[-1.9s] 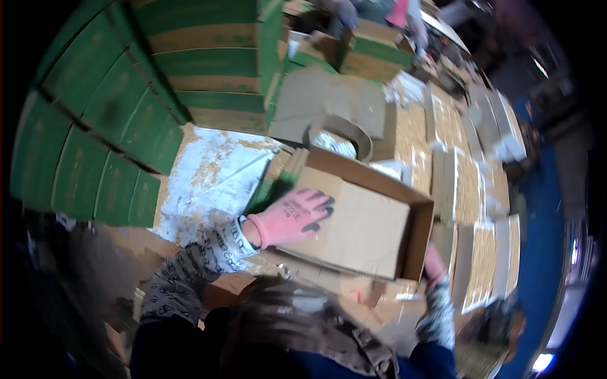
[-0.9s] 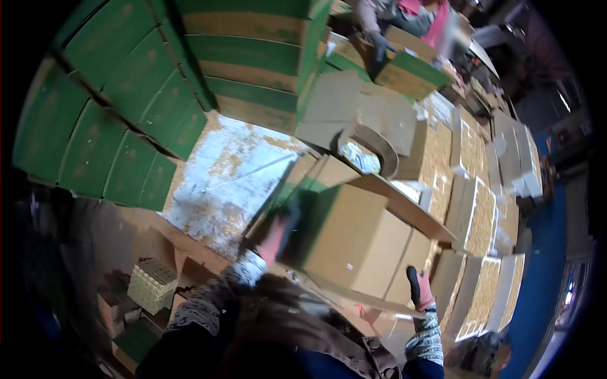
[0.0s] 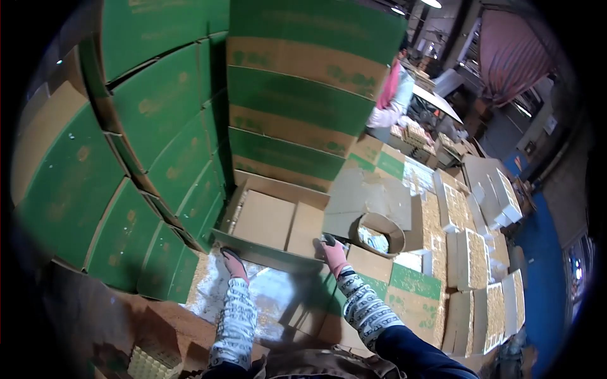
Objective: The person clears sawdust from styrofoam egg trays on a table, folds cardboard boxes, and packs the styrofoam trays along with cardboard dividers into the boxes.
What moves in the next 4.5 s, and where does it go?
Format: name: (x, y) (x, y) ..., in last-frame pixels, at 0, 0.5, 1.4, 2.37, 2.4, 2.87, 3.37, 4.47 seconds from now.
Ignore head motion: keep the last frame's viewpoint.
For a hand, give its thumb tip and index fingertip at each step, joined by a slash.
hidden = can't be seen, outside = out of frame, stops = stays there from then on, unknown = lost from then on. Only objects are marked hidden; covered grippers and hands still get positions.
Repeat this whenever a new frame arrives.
green and brown cardboard box: (273, 223) (289, 230) stops
green and brown cardboard box: (398, 298) (398, 298) (439, 337) (437, 302) (437, 304) (443, 300) (444, 314) (439, 312)
left hand: (231, 256)/(226, 248) (288, 310)/(285, 302) outside/(414, 360) (406, 342)/(422, 306) (405, 346)/(423, 310) (414, 308)/(410, 273) (396, 295)/(398, 279) (399, 282)/(398, 269)
right hand: (320, 244)/(324, 237) (413, 348)/(430, 340) (483, 293)/(498, 284) (440, 306)/(427, 304) (436, 307)/(424, 305) (502, 254)/(496, 243) (469, 327)/(468, 337) (492, 333)/(491, 330)

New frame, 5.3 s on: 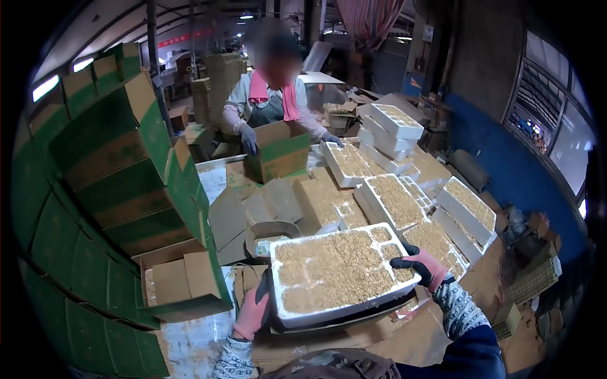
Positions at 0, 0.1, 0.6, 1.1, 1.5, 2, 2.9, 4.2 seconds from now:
green and brown cardboard box: (337, 320) (337, 320) (344, 287) (332, 287) (323, 292) (310, 341) (325, 298) (294, 271)
styrofoam egg tray with sawdust: (340, 272) (343, 273) (328, 295) (319, 302) (319, 302) hidden hidden hidden
styrofoam egg tray with sawdust: (434, 246) (434, 246) (434, 246) (434, 246) (451, 241) (324, 278) (304, 268) (278, 307)
small printed leaflet: hidden hidden hidden hidden hidden hidden (278, 248) (256, 239)
left hand: (269, 294)/(266, 284) (270, 294)/(265, 283) (291, 295)/(278, 278) (254, 299)/(248, 281) (249, 295)/(247, 280) (241, 308)/(250, 291) (281, 240)/(271, 230) (252, 235)/(238, 229)
right hand: (395, 262)/(390, 245) (395, 262)/(391, 242) (379, 293)/(381, 284) (458, 272)/(462, 274) (459, 271)/(458, 268) (407, 283)/(402, 266) (371, 291)/(373, 261) (320, 235)/(320, 221)

